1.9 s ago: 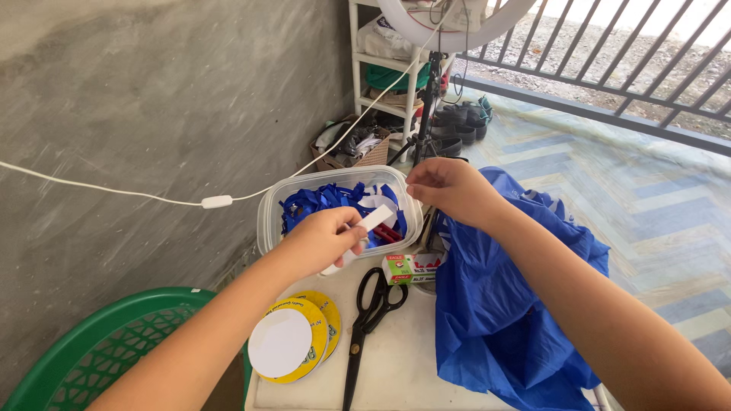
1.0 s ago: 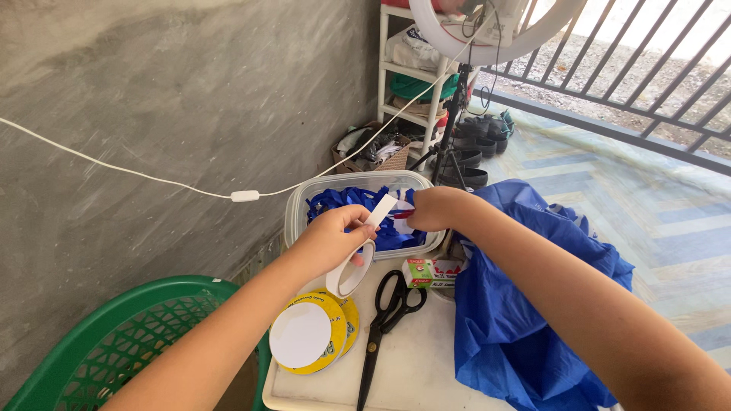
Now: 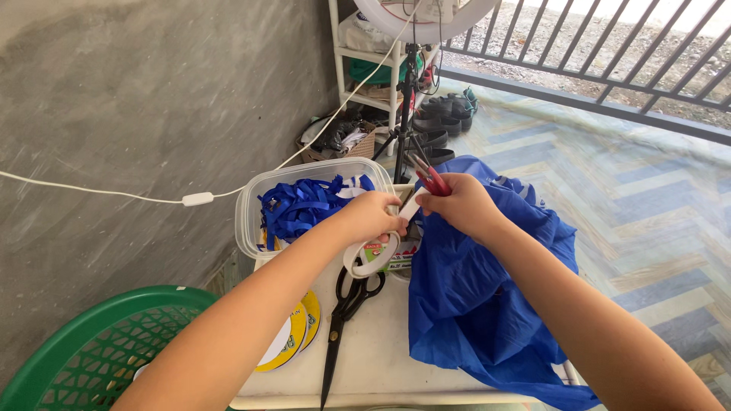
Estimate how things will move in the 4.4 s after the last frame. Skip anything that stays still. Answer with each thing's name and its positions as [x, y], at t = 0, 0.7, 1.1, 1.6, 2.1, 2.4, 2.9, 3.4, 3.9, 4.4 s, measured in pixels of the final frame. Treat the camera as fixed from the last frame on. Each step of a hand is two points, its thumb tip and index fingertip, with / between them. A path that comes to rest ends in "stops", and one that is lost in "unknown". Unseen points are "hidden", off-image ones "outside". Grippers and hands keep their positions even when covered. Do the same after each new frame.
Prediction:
white tape roll: [371, 253] [382, 253] [376, 240] [381, 248] [383, 252] [370, 208] [367, 196] [364, 219] [351, 218] [351, 218]
red thread snips: [428, 176] [450, 167] [450, 204] [432, 203] [428, 201] [451, 188] [459, 196] [438, 210] [402, 217] [349, 202]
small white tape piece: hidden hidden hidden hidden [428, 181] [432, 178] [436, 186] [416, 201] [368, 168] [319, 188]
left hand: [404, 225]/[406, 210] [408, 212]/[406, 222] [393, 200]/[389, 210] [402, 210]/[401, 215] [409, 220]/[407, 224] [381, 226]/[377, 217] [367, 227]/[396, 202] [359, 221]/[362, 210] [363, 161]/[370, 162] [278, 175]/[317, 184]
right hand: [417, 199]/[424, 203] [457, 171]/[444, 199] [457, 211]/[451, 221] [437, 205]/[430, 224] [432, 204]/[429, 223] [445, 196]/[448, 191] [445, 206]/[453, 202] [428, 221]/[438, 213] [402, 231]/[404, 216] [339, 183]/[339, 174]

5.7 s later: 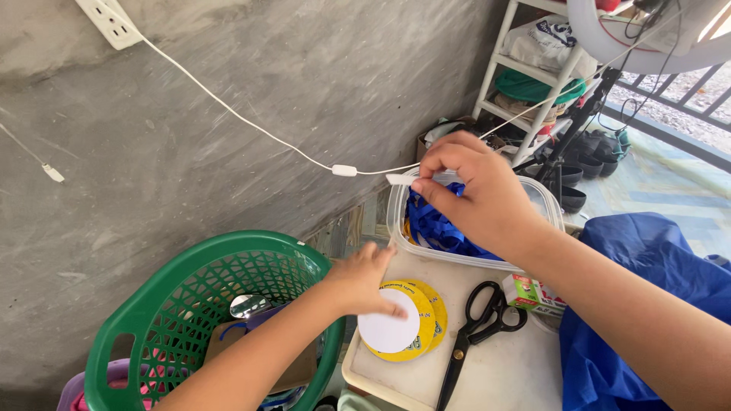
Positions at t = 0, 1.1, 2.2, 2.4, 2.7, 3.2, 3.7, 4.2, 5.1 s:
white paper circle: [388, 321] [501, 276] [527, 279] [527, 278] [530, 279] [533, 255] [520, 273] [523, 284] [491, 252]
small white tape piece: [402, 179] [517, 261] [533, 256] [532, 254] [537, 254] hidden hidden hidden hidden
left hand: [400, 321]/[390, 248] [487, 275]/[507, 253] [512, 282]/[541, 255] [511, 280]/[540, 255] [516, 281]/[547, 255] [517, 257]/[549, 228] [504, 267]/[514, 255] [519, 250]/[517, 253] [471, 245]/[475, 242]
right hand: [420, 187]/[427, 177] [538, 262]/[533, 268] [551, 259]/[546, 261] [551, 258]/[546, 259] [553, 255]/[547, 257] [551, 235]/[580, 247] [536, 250]/[533, 245] [529, 252]/[532, 255] [491, 225]/[489, 225]

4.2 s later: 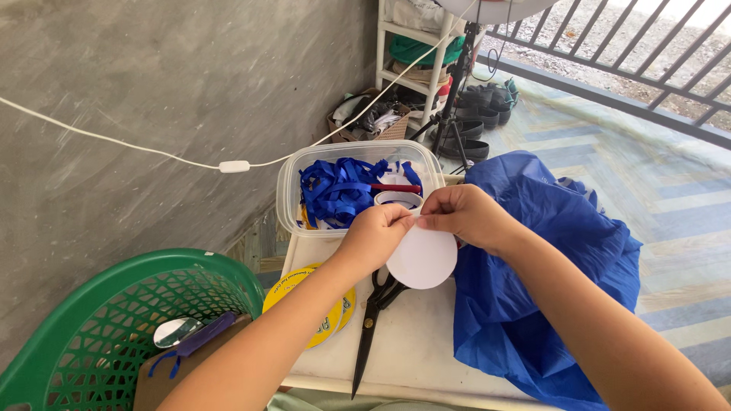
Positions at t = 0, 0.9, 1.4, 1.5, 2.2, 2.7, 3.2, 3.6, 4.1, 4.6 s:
white paper circle: [421, 252] [396, 228] [394, 229] [395, 230] [394, 231] [394, 232] [394, 232] [393, 231] [401, 228] [402, 228]
left hand: [413, 221]/[414, 224] [376, 225]/[382, 221] [374, 227]/[382, 221] [374, 228]/[382, 221] [374, 228]/[383, 220] [374, 228]/[383, 221] [374, 229]/[384, 220] [374, 227]/[383, 221] [388, 223]/[400, 213] [388, 221]/[403, 211]
right hand: [421, 221]/[426, 223] [391, 201]/[390, 202] [384, 208]/[383, 202] [382, 211]/[381, 204] [391, 207]/[382, 204] [391, 208]/[381, 204] [389, 211]/[380, 205] [395, 202]/[393, 189] [396, 206]/[392, 198] [397, 208]/[393, 199]

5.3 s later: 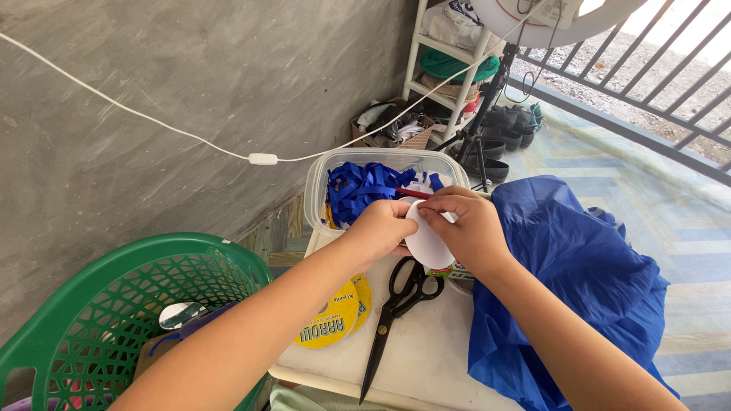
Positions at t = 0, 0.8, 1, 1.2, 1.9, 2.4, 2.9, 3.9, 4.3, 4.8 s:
white paper circle: [431, 235] [432, 239] [431, 241] [430, 241] [432, 242] [434, 244] [433, 243] [397, 232] [421, 229] [436, 236]
left hand: [416, 226]/[428, 220] [416, 230]/[428, 226] [414, 232]/[428, 227] [415, 232]/[428, 226] [415, 232]/[423, 226] [417, 231]/[427, 226] [416, 231]/[426, 227] [379, 229]/[376, 207] [399, 225]/[388, 201] [410, 230]/[398, 189]
right hand: [429, 213]/[424, 206] [427, 217]/[424, 209] [426, 218]/[422, 211] [428, 219]/[423, 211] [428, 223]/[425, 217] [431, 220]/[427, 215] [431, 218]/[429, 211] [449, 185]/[447, 185] [436, 182]/[427, 174] [437, 212]/[430, 192]

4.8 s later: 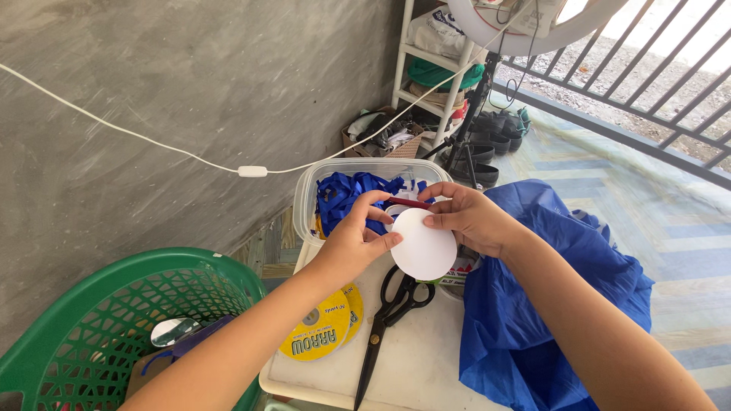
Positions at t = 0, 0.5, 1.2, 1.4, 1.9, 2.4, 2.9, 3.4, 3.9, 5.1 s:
white tape roll: [395, 211] [395, 211] [395, 211] [395, 211] [395, 211] [421, 231] [414, 238] [388, 202] [397, 209] [446, 253]
red thread snips: [408, 202] [408, 202] [408, 202] [408, 202] [408, 202] [408, 202] [407, 208] [410, 204] [470, 166] [538, 230]
white paper circle: [424, 244] [415, 246] [364, 292] [333, 316] [329, 327] stops
left hand: [400, 239]/[386, 198] [402, 230]/[393, 221] [337, 270]/[340, 270] [307, 293]/[309, 295] [308, 264]/[308, 261] [392, 239]/[402, 239] [385, 252]/[392, 243] [380, 199]/[380, 202] [397, 209]/[397, 209] [464, 227]/[460, 240]
right hand: [426, 220]/[419, 200] [417, 224]/[410, 206] [371, 244]/[363, 224] [378, 219]/[373, 212] [435, 173]/[430, 176] [433, 206]/[429, 200] [410, 221]/[408, 210] [411, 216]/[412, 198] [438, 184]/[442, 196] [509, 242]/[498, 246]

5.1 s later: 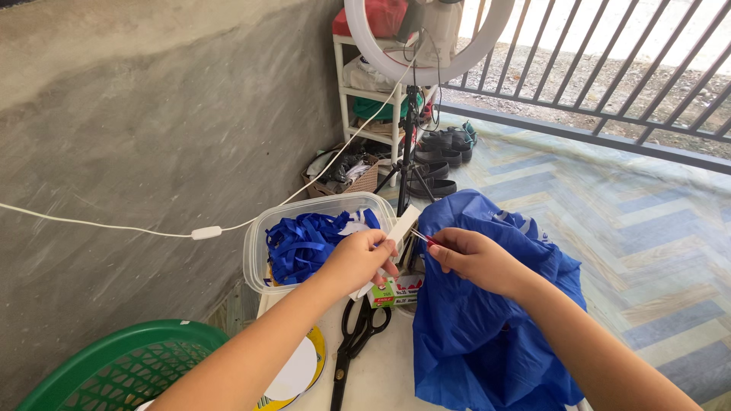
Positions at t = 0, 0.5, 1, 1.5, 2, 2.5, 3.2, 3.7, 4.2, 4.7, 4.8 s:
white tape roll: [375, 272] [385, 262] [343, 229] [351, 258] [351, 258] [351, 258] [351, 258] [351, 258] [351, 258] [351, 258] hidden
red thread snips: [426, 239] [423, 239] [442, 218] [395, 231] [359, 224] hidden hidden [333, 242] [333, 242] hidden hidden
white paper circle: [292, 369] [292, 369] [292, 369] [292, 369] [292, 369] [292, 369] [292, 369] [292, 369] [284, 361] [272, 308] [273, 291]
small white tape piece: hidden [421, 222] [422, 212] [369, 234] [314, 242] [283, 249] [270, 281] [271, 298] [265, 301] [287, 223] [294, 214]
left hand: [394, 243]/[395, 255] [403, 250]/[406, 259] [359, 253]/[375, 219] [374, 254]/[371, 230] [314, 254]/[298, 237] [262, 249]/[264, 235] [248, 282]/[237, 263] [195, 312]/[199, 295] [264, 358]/[253, 330] [257, 311]/[264, 293] [257, 292]/[263, 276]
right hand: [434, 249]/[429, 254] [423, 247]/[416, 250] [432, 231]/[435, 214] [389, 242]/[386, 236] [364, 236]/[366, 218] [292, 239]/[295, 254] [274, 277]/[281, 287] [291, 329]/[283, 306] [291, 367]/[271, 299] [290, 297]/[294, 234] [298, 261]/[302, 224]

